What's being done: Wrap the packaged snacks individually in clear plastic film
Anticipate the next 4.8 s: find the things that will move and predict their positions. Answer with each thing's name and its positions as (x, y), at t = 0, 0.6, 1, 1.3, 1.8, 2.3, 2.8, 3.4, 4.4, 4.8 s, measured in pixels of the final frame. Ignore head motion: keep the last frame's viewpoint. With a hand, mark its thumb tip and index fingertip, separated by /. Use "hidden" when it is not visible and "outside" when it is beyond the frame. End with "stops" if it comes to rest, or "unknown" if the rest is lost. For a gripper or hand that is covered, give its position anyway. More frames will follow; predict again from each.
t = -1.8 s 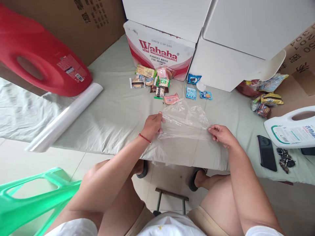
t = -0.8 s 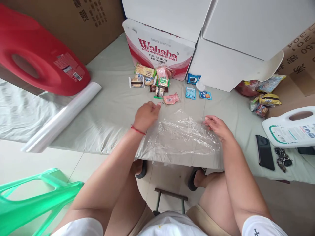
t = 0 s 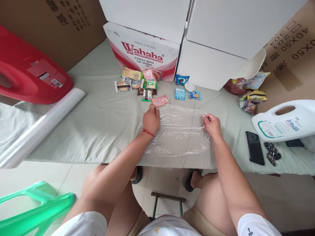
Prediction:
clear plastic film sheet: (179, 131) (176, 131) (174, 129) (174, 129) (174, 126) (180, 124) (177, 131) (162, 138) stops
pink snack packet: (160, 101) (160, 101) (160, 101) (160, 101) (160, 101) (160, 101) (160, 101) (160, 101) (172, 96) (149, 92)
left hand: (158, 109)/(159, 110) (158, 105)/(155, 110) (152, 104)/(148, 103) (151, 100)/(149, 108) (157, 106)/(151, 108) (166, 111)/(166, 109) (168, 120)/(168, 112) (165, 126)/(165, 117) (163, 132)/(164, 122) (162, 132)/(163, 122)
right hand: (202, 115)/(202, 118) (201, 114)/(200, 117) (202, 112)/(201, 116) (203, 112)/(202, 116) (202, 112)/(202, 116) (208, 115)/(207, 114) (199, 145)/(204, 136) (174, 104)/(172, 102) (169, 100)/(176, 98) (144, 94)/(155, 92)

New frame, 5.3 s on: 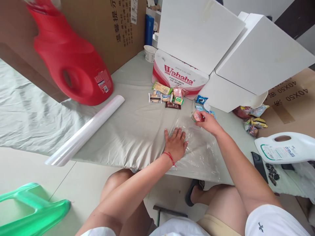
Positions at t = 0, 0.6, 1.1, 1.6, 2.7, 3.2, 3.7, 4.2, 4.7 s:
clear plastic film sheet: (194, 151) (194, 151) (190, 148) (192, 145) (196, 151) (199, 141) (195, 139) (199, 140) (199, 141)
pink snack packet: (198, 116) (194, 139) (195, 141) (195, 141) (196, 141) (196, 141) (194, 140) (195, 141) (196, 142)
left hand: (187, 142)/(186, 133) (184, 137)/(183, 129) (177, 126)/(173, 118) (175, 124)/(176, 120) (190, 143)/(195, 147) (191, 141)/(192, 148) (186, 140)/(181, 135) (189, 135)/(192, 132) (191, 143)/(196, 139)
right hand: (194, 124)/(195, 119) (194, 146)/(192, 139) (197, 127)/(196, 119) (203, 132)/(201, 131) (202, 168)/(198, 164) (202, 136)/(199, 137) (199, 137)/(196, 138) (198, 137)/(196, 138) (210, 141)/(208, 140)

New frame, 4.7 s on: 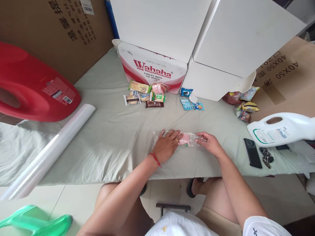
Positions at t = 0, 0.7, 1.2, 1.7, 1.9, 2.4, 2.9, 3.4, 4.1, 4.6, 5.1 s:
clear plastic film sheet: (183, 140) (185, 140) (185, 139) (179, 136) (175, 137) (175, 140) (182, 141) stops
pink snack packet: (184, 139) (185, 139) (185, 139) (178, 138) (175, 138) (182, 137) stops
left hand: (178, 143)/(183, 136) (178, 143)/(183, 137) (177, 145)/(186, 139) (178, 147)/(181, 139) (170, 143)/(171, 134) (167, 147)/(165, 148) (181, 141)/(187, 137) (182, 143)/(188, 136) (176, 139)/(179, 133) (178, 140)/(177, 138) (177, 141)/(179, 143)
right hand: (198, 137)/(197, 135) (209, 127)/(199, 129) (197, 131)/(198, 134) (178, 137)/(175, 136) (176, 141)/(174, 135) (176, 145)/(172, 139) (183, 144)/(186, 132) (191, 143)/(192, 134) (188, 138)/(188, 138) (189, 151)/(181, 137) (192, 145)/(183, 131)

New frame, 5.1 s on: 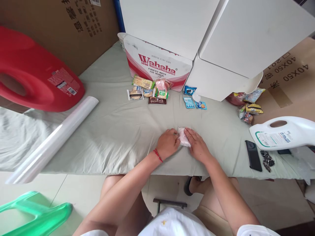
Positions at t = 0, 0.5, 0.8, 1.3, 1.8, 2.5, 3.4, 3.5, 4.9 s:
clear plastic film sheet: (184, 137) (185, 137) (182, 133) (183, 137) (226, 146) hidden hidden hidden hidden
green-edged cracker packet: hidden (184, 140) (182, 133) (183, 136) (227, 146) hidden hidden hidden hidden
crumpled clear plastic film: (196, 97) (196, 97) (196, 97) (196, 97) (196, 97) (196, 97) (180, 109) (177, 111) (180, 123)
left hand: (177, 138)/(179, 140) (182, 143)/(185, 134) (182, 137)/(179, 139) (183, 143)/(179, 145) (183, 145)/(180, 145) (169, 128)/(172, 126) (166, 126)/(168, 126) (168, 121)/(170, 123) (161, 117)/(161, 116)
right hand: (192, 143)/(184, 129) (188, 138)/(181, 138) (183, 139)/(180, 135) (187, 138)/(188, 143) (232, 143)/(235, 146) (209, 144)/(208, 146) unknown

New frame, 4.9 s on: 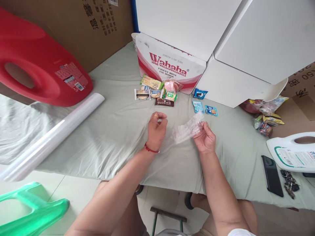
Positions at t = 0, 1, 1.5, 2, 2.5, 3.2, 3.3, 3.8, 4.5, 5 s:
crumpled clear plastic film: (188, 129) (180, 132) (182, 129) (179, 123) (177, 122) (172, 128) (172, 130) (175, 130) (181, 135) (180, 141)
left hand: (167, 120)/(167, 119) (171, 115)/(168, 122) (179, 117)/(174, 124) (156, 110)/(152, 116) (148, 108)/(141, 109) (181, 135)/(174, 135) (176, 132)/(173, 136) (176, 127)/(173, 130) (170, 118)/(168, 115) (172, 118)/(172, 125)
right hand: (204, 123)/(204, 125) (192, 124)/(189, 123) (186, 127)/(186, 127) (205, 122)/(205, 123) (206, 127)/(205, 127) (182, 157)/(178, 157) (185, 155)/(181, 150) (187, 132)/(188, 134) (199, 143)/(198, 143) (203, 150)/(202, 150)

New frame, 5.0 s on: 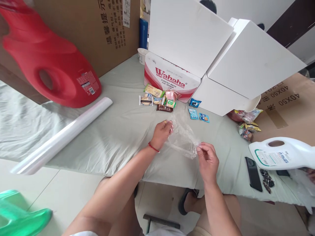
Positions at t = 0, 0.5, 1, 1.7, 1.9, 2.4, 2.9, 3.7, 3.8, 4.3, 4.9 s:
crumpled clear plastic film: (183, 138) (179, 141) (180, 137) (182, 140) (181, 140) (180, 140) (185, 143) (182, 149) (182, 152) (174, 156) (173, 165)
left hand: (173, 121)/(173, 128) (172, 120)/(174, 129) (167, 117)/(173, 124) (171, 133)/(176, 133) (169, 137)/(174, 136) (170, 135)/(173, 134) (166, 135)/(174, 134) (170, 135)/(173, 132) (170, 136)/(173, 131) (169, 138)/(173, 131) (171, 138)/(175, 134)
right hand: (198, 149)/(197, 148) (205, 135)/(201, 130) (198, 127)/(198, 129) (199, 124)/(195, 126) (201, 133)/(195, 132) (198, 149)/(199, 150) (212, 161)/(214, 165) (170, 197)/(167, 173) (170, 206)/(166, 180) (177, 144)/(172, 146) (120, 81)/(113, 76)

